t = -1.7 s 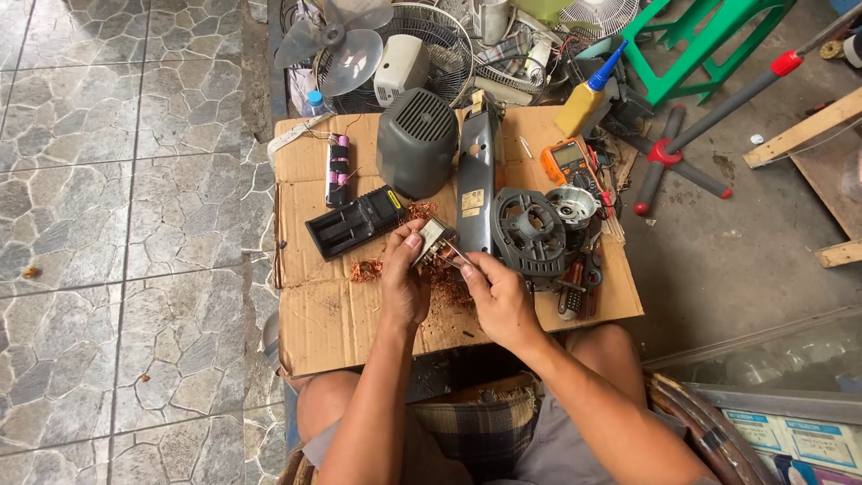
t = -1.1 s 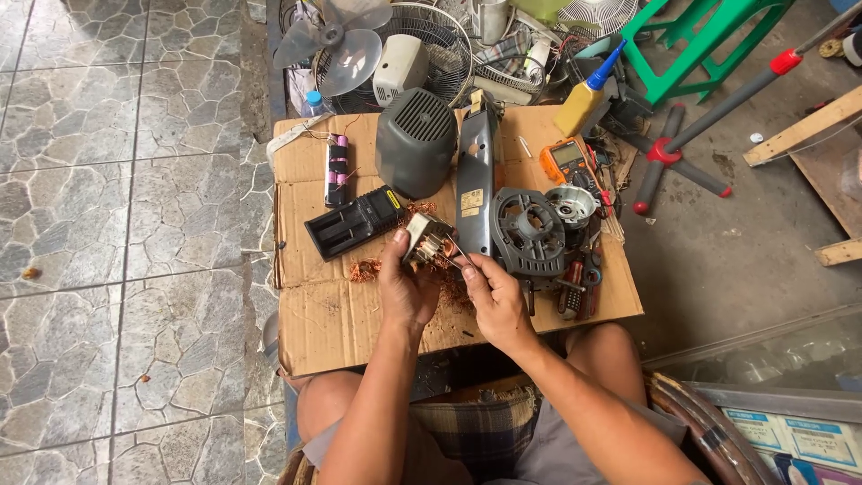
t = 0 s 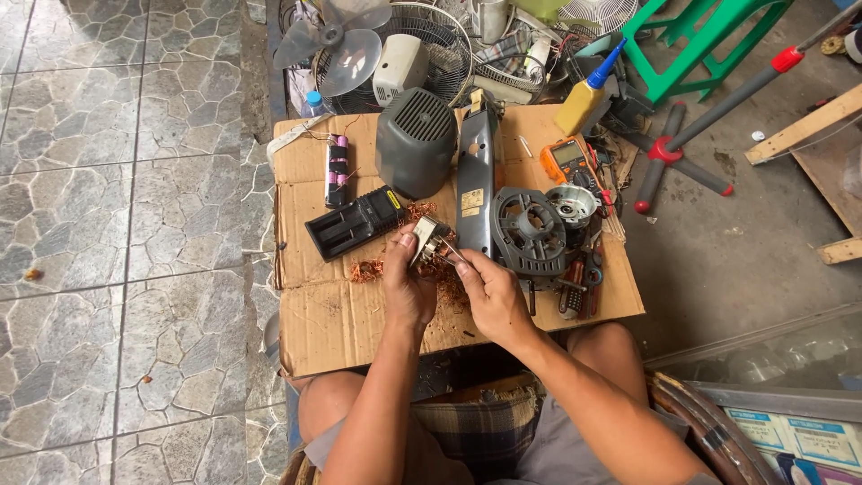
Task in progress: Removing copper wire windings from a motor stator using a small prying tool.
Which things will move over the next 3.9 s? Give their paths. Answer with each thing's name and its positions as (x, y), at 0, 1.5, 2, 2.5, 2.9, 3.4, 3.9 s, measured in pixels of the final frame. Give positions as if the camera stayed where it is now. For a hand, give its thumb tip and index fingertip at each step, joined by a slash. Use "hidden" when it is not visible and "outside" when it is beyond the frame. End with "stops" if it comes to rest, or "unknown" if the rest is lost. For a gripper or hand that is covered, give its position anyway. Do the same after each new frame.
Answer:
right hand: (463, 266)/(447, 259) (468, 262)/(460, 277) (461, 272)/(470, 280) (458, 262)/(459, 271) (455, 264)/(455, 274) (463, 261)/(460, 275) (462, 269)/(466, 275)

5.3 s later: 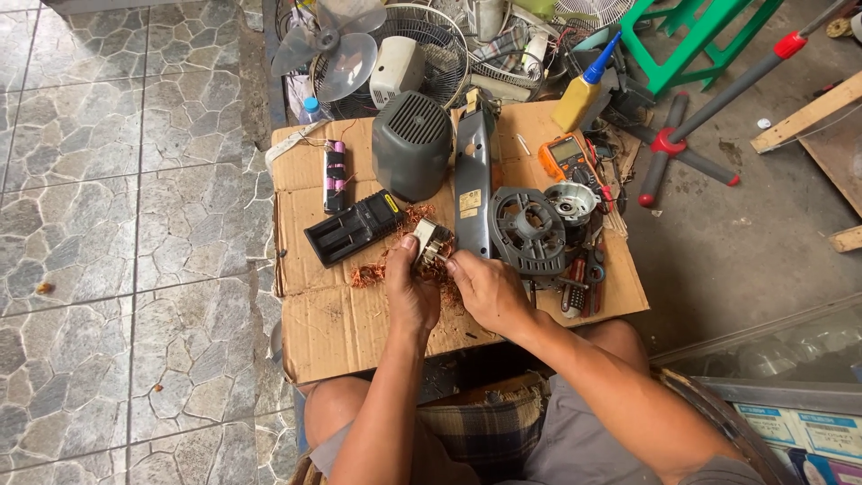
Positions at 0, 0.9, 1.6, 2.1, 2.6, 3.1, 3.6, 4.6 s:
motor stator with copper windings: (431, 244) (437, 245) (425, 244) (431, 242) (436, 232) (450, 248) (447, 255) (418, 239)
thin metal prying tool: (443, 259) hidden (445, 250) (468, 260) (483, 245) (482, 248) (486, 254) hidden
left hand: (406, 241)/(413, 233) (417, 243)/(415, 235) (405, 241)/(411, 233) (413, 242)/(413, 225) (401, 243)/(402, 218) (405, 236)/(443, 231) (407, 256)/(448, 232) (380, 238)/(401, 217)
right hand: (456, 262)/(455, 278) (453, 262)/(454, 266) (458, 250)/(459, 267) (447, 275)/(448, 274) (455, 260)/(458, 252) (472, 252)/(458, 226) (464, 264)/(450, 232) (423, 337)/(418, 336)

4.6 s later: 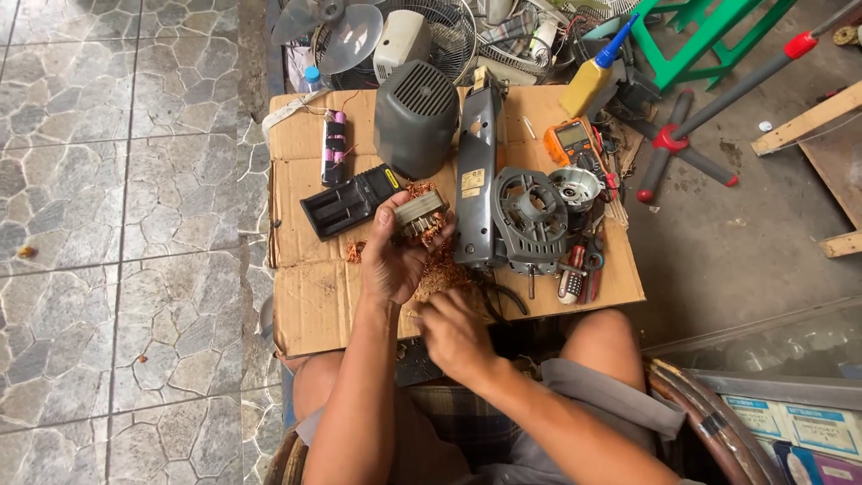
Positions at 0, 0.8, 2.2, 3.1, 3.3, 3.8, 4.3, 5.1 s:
motor stator with copper windings: (422, 216) (419, 213) (436, 220) (432, 218) (434, 217) (431, 217) (436, 221) (446, 221)
black-handled pliers: (494, 292) (486, 292) (482, 298) (509, 290) (489, 338) (469, 291) (448, 291) (459, 279)
left hand: (383, 212)/(405, 193) (386, 210)/(399, 196) (407, 214)/(412, 201) (402, 212)/(409, 200) (405, 218)/(412, 203) (400, 213)/(407, 199) (413, 220)/(416, 196) (427, 240)/(417, 208)
right hand: (421, 316)/(416, 315) (483, 315)/(490, 299) (487, 312)/(489, 308) (506, 321)/(504, 306) (491, 352)/(507, 355) (468, 302)/(475, 312) (459, 276)/(437, 290) (467, 258)/(445, 272)

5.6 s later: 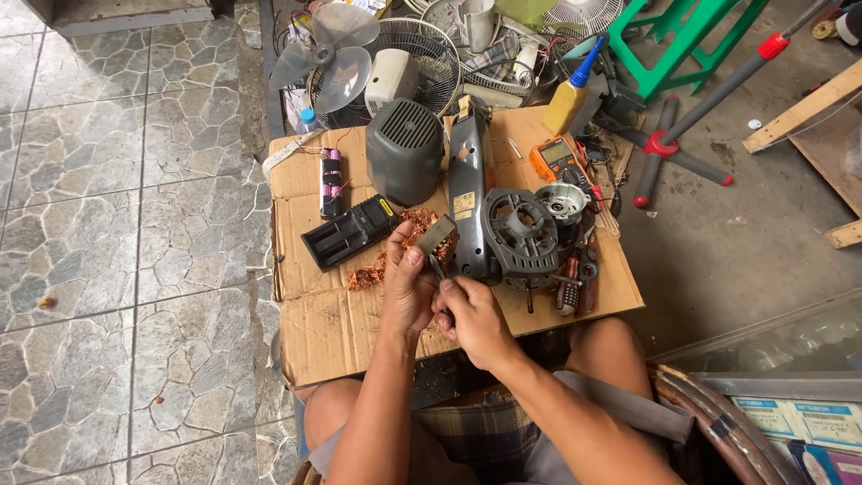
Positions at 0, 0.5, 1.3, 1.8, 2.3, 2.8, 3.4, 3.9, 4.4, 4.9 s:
motor stator with copper windings: (435, 237) (440, 241) (437, 241) (445, 240) (433, 240) (417, 235) (428, 239) (429, 244) (434, 246) (443, 251)
black-handled pliers: (440, 273) (446, 277) (451, 267) (450, 268) (449, 270) (463, 282) (447, 269) (450, 271) (453, 272) (458, 276)
left hand: (416, 253)/(408, 227) (434, 250)/(409, 231) (418, 243)/(409, 235) (437, 248)/(410, 235) (405, 241)/(429, 235) (390, 237)/(387, 226) (411, 246)/(395, 229) (435, 251)/(395, 230) (420, 251)/(396, 235) (426, 251)/(408, 237)
right hand: (445, 281)/(439, 304) (448, 289)/(444, 310) (466, 288)/(465, 284) (447, 283)/(452, 283) (459, 258)/(460, 278) (479, 308)/(476, 305) (470, 299)/(462, 286) (457, 291)/(459, 290) (452, 279)/(467, 297) (466, 283)/(467, 299)

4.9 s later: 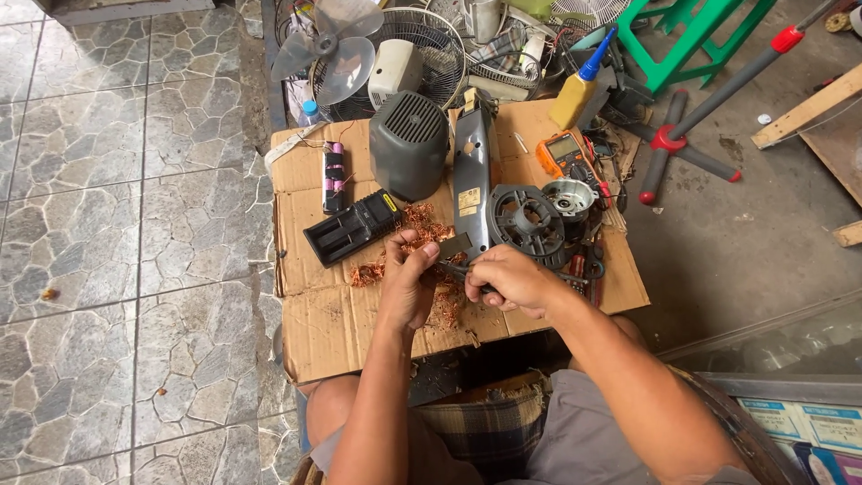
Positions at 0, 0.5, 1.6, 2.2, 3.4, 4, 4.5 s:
motor stator with copper windings: (450, 248) (448, 246) (441, 239) (432, 239) (428, 238) (436, 242) (451, 265)
black-handled pliers: (465, 273) (467, 274) (440, 263) (468, 267) (455, 277) (469, 282) (502, 252)
left hand: (433, 247)/(413, 233) (425, 242)/(418, 236) (427, 241)/(405, 236) (409, 234)/(412, 232) (401, 239)/(408, 226) (432, 258)/(403, 228) (445, 280)/(405, 232)
right hand: (473, 281)/(473, 297) (481, 278)/(479, 295) (457, 284)/(462, 285) (476, 284)/(467, 295) (464, 294)/(451, 296) (469, 303)/(454, 304) (487, 284)/(492, 271)

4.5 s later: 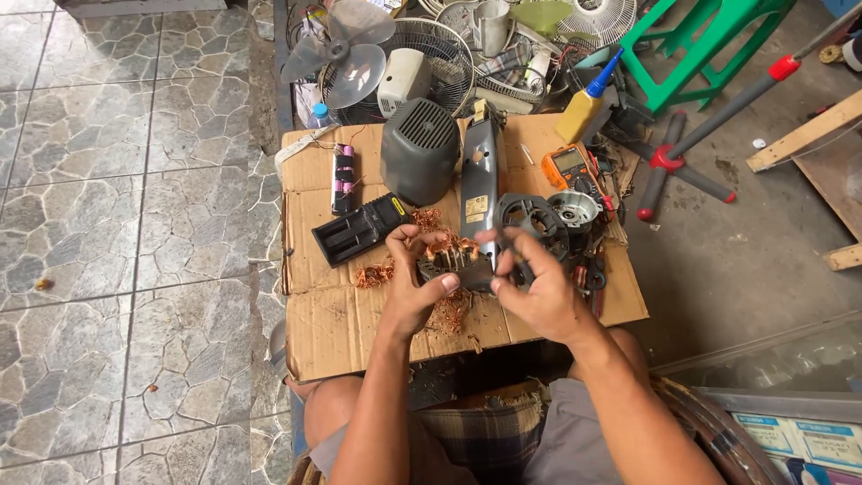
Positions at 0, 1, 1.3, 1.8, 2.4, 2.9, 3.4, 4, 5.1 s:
motor stator with copper windings: (458, 265) (436, 282) (433, 254) (437, 257) (418, 249) (393, 245) (392, 242) (398, 241) (417, 244)
thin metal prying tool: hidden hidden (422, 331) (422, 331) (422, 331) (422, 331) (422, 331) hidden (458, 278)
black-handled pliers: (509, 253) (464, 244) (462, 235) (467, 243) (458, 295) (485, 317) (481, 304) (494, 313) hidden
left hand: (452, 279)/(413, 232) (447, 266)/(441, 238) (382, 231)/(433, 230) (398, 246)/(442, 222) (383, 241)/(429, 218) (357, 235)/(398, 216) (354, 234)/(394, 213) (362, 233)/(400, 221) (381, 239)/(415, 221)
right hand: (494, 285)/(499, 272) (452, 274)/(468, 262) (454, 252)/(467, 256) (451, 259)/(473, 266) (457, 301)/(450, 319) (490, 329)/(499, 338) (472, 332)/(479, 310) (419, 324)/(418, 315) (459, 293)/(456, 287)

